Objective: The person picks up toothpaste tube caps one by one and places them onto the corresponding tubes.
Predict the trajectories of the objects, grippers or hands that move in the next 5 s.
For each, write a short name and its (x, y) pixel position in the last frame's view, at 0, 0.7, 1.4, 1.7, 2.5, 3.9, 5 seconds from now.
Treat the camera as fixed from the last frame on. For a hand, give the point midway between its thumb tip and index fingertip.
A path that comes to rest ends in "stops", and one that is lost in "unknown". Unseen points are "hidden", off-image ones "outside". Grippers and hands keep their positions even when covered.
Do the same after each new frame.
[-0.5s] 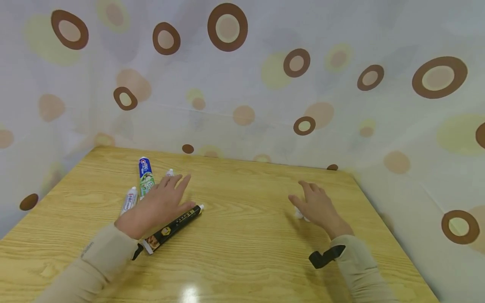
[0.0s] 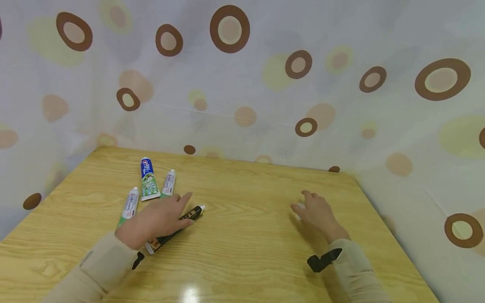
black toothpaste tube: (175, 227) (176, 227) (177, 223) (180, 213) (190, 196) (224, 184) (227, 189)
white toothpaste cap: hidden (300, 206) (300, 203) (298, 197) (292, 197) (260, 185) (261, 188)
left hand: (199, 206) (181, 231) (183, 224) (194, 210) (204, 194) (239, 187) (236, 189)
right hand: (300, 196) (302, 204) (301, 200) (299, 194) (288, 193) (265, 181) (264, 184)

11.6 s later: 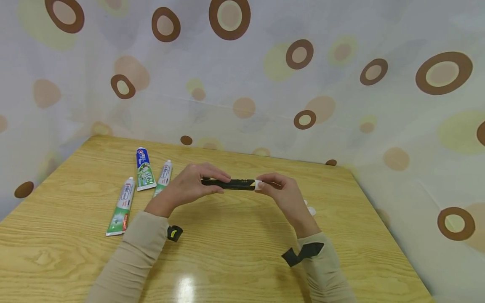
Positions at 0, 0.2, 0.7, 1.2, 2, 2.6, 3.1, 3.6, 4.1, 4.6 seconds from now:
black toothpaste tube: (224, 184) (225, 184) (224, 185) (222, 191) (221, 199) stops
white toothpaste cap: (258, 185) (259, 184) (258, 186) (255, 193) (251, 199) stops
left hand: (233, 185) (232, 185) (229, 186) (228, 191) (227, 198) (222, 188) (205, 169) (188, 160) (179, 166) (178, 177)
right hand: (263, 180) (264, 180) (262, 183) (259, 189) (256, 196) (266, 184) (292, 176) (305, 184) (304, 195) (302, 202)

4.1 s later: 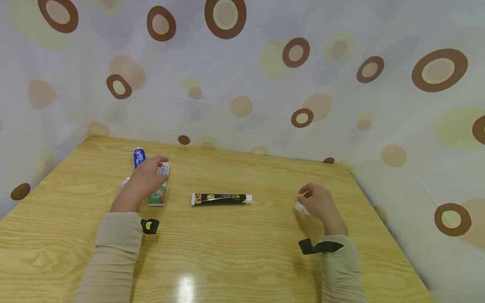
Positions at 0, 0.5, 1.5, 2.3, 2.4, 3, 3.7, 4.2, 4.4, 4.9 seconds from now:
white and green toothpaste tube: (161, 187) (162, 184) (170, 186) (166, 182) (167, 182) (172, 173) (180, 165) (187, 168) (192, 168) (198, 170)
white toothpaste cap: (299, 206) (298, 207) (298, 205) (298, 200) (298, 198) (297, 193) (293, 190) (289, 188) (291, 187) (288, 184)
left hand: (177, 166) (176, 177) (181, 182) (181, 179) (180, 178) (188, 168) (197, 163) (202, 167) (206, 168) (210, 170)
right hand: (302, 193) (300, 200) (301, 205) (300, 198) (300, 196) (299, 191) (293, 187) (289, 186) stops

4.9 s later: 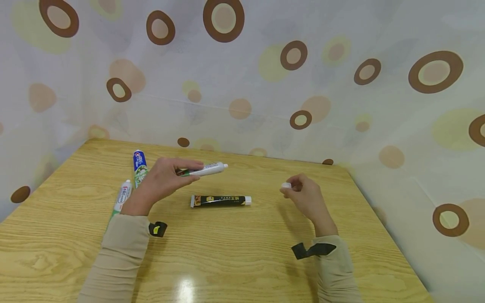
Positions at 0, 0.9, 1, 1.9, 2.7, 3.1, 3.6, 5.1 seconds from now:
white and green toothpaste tube: (197, 172) (208, 177) (209, 177) (220, 185) stops
white toothpaste cap: (286, 185) (272, 184) (269, 184) (254, 187) stops
left hand: (209, 172) (215, 179) (217, 180) (226, 188) stops
right hand: (288, 184) (273, 183) (271, 183) (258, 186) stops

